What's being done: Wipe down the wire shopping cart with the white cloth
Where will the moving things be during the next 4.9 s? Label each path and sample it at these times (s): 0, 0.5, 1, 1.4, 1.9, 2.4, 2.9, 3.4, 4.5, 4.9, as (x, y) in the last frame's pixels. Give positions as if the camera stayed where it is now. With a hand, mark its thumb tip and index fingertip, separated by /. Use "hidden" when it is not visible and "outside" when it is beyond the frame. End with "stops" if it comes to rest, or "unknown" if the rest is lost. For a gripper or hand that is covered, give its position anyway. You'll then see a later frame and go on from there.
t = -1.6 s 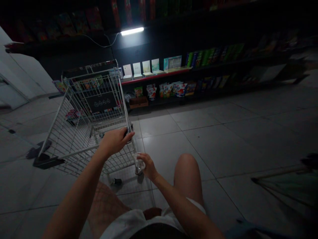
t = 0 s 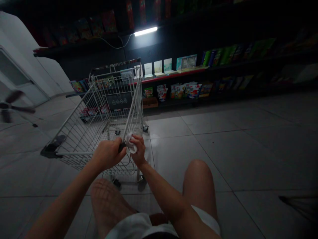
wire shopping cart: (107, 124) (114, 122) (121, 121) (124, 119) (127, 116) (128, 115) (128, 117) (128, 117) (127, 115) (128, 113)
white cloth: (131, 143) (133, 155) (131, 153) (112, 132) (112, 131) (138, 117) (136, 118) (136, 109) (137, 137) (138, 131)
left hand: (125, 147)/(119, 147) (118, 148)/(114, 147) (115, 148)/(112, 145) (112, 148)/(110, 147) (111, 147)/(107, 149) (110, 148)/(104, 150) (106, 150)/(100, 152) (112, 146)/(104, 149) (116, 143)/(108, 145) (116, 142)/(107, 146)
right hand: (130, 145)/(128, 142) (132, 155)/(131, 153) (131, 150)/(131, 144) (112, 142)/(110, 136) (110, 141)/(108, 137) (133, 113)/(137, 116) (130, 114)/(135, 117) (131, 120)/(131, 114) (136, 138)/(136, 133) (137, 137)/(137, 130)

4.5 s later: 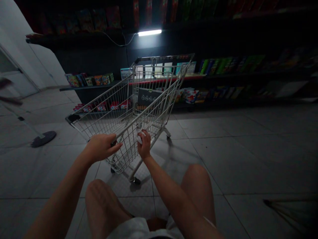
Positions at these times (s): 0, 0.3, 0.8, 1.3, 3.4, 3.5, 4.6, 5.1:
wire shopping cart: (134, 114) (135, 112) (135, 112) (135, 116) (130, 114) (130, 114) (131, 120) (133, 124)
white cloth: (140, 138) (143, 132) (138, 151) hidden hidden (126, 139) (127, 135) (122, 123)
left hand: (121, 144)/(112, 145) (121, 142)/(111, 146) (120, 139)/(111, 145) (117, 137)/(110, 144) (117, 147)/(111, 149) (116, 147)/(109, 149) (98, 146)/(91, 153) (93, 148)/(86, 155)
right hand: (139, 139)/(139, 134) (141, 138)/(142, 131) (137, 156)/(139, 149) unknown

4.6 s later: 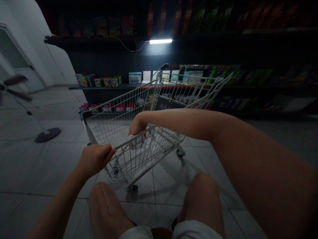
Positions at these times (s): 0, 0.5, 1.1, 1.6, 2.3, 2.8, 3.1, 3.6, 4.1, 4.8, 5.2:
wire shopping cart: (147, 126) (148, 130) (149, 130) (146, 130) (146, 131) (146, 134) (143, 134) (143, 134) (141, 132) (143, 129) (144, 127)
white cloth: (138, 139) (138, 128) (141, 138) (147, 140) (154, 129) (157, 126) (159, 124) (172, 124) (196, 111) (210, 110) (207, 113)
left hand: (113, 150)/(105, 156) (108, 152)/(99, 157) (104, 150)/(98, 154) (141, 139)/(129, 139) (134, 141)/(123, 143) (127, 142)/(115, 145) (122, 143)/(111, 146) (118, 143)/(108, 145) (114, 143)/(105, 147) (150, 129)/(139, 135) (148, 126)/(139, 131)
right hand: (128, 112)/(132, 117) (137, 137)/(137, 138) (133, 141)/(136, 142) (140, 142)/(140, 142) (152, 135)/(150, 135) unknown

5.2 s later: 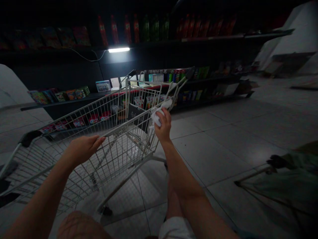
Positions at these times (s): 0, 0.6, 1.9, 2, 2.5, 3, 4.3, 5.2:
wire shopping cart: (102, 141) (102, 139) (102, 138) (102, 140) (98, 140) (98, 141) (90, 144) (85, 144)
white cloth: (159, 114) (149, 120) (124, 162) (128, 171) (142, 145) (157, 116) (150, 110) (155, 86)
left hand: (104, 140)/(99, 147) (103, 138)/(99, 144) (101, 138)/(96, 144) (100, 138)/(97, 144) (101, 138)/(96, 143) (101, 138)/(97, 144) (70, 145)/(68, 149) (131, 118)/(125, 119)
right hand: (156, 123)/(155, 115) (149, 129)/(147, 119) (125, 168)/(119, 167) (130, 173)/(126, 171) unknown

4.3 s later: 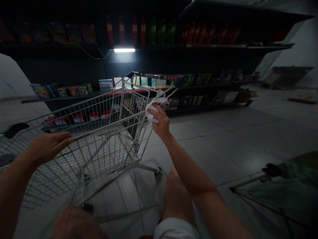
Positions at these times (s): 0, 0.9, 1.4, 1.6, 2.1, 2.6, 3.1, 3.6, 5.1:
wire shopping cart: (92, 139) (89, 139) (90, 138) (90, 139) (90, 139) (90, 139) (90, 140) (89, 140) (83, 144)
white cloth: (154, 110) (161, 87) (160, 87) (142, 127) (135, 137) (127, 162) (133, 164) (134, 148) (170, 88)
left hand: (73, 138)/(70, 143) (135, 117)/(128, 117) (136, 118)/(129, 118) (136, 119)/(129, 119) (135, 118)/(129, 120) (136, 118)/(130, 119) (134, 120)/(129, 121) (134, 120)/(128, 120) (125, 123)/(122, 124)
right hand: (158, 114)/(151, 108) (164, 91)/(158, 93) (155, 98)/(151, 91) (142, 134)/(136, 132) (134, 143)/(129, 139) (127, 167)/(124, 161) (135, 165)/(130, 165) (133, 154)/(129, 151) (169, 94)/(167, 83)

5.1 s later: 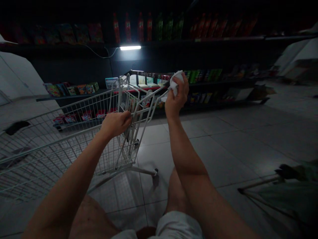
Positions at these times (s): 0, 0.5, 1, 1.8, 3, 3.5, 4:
wire shopping cart: (92, 136) (94, 135) (93, 136) (90, 138) (75, 135) (77, 135) (82, 136)
white cloth: (174, 83) (135, 148) (129, 160) (165, 82) (157, 112) (114, 94) (97, 95)
left hand: (131, 118)/(128, 119) (130, 118)/(128, 119) (130, 117)/(127, 119) (130, 121)/(124, 122) (91, 122)/(93, 127) (55, 121)/(69, 137) (67, 125)/(77, 127)
right hand: (173, 89)/(172, 78) (132, 155)/(129, 154) (132, 161)/(127, 159) (161, 86)/(156, 83) (150, 121)/(154, 117) (109, 99)/(108, 98) (101, 118)/(97, 111)

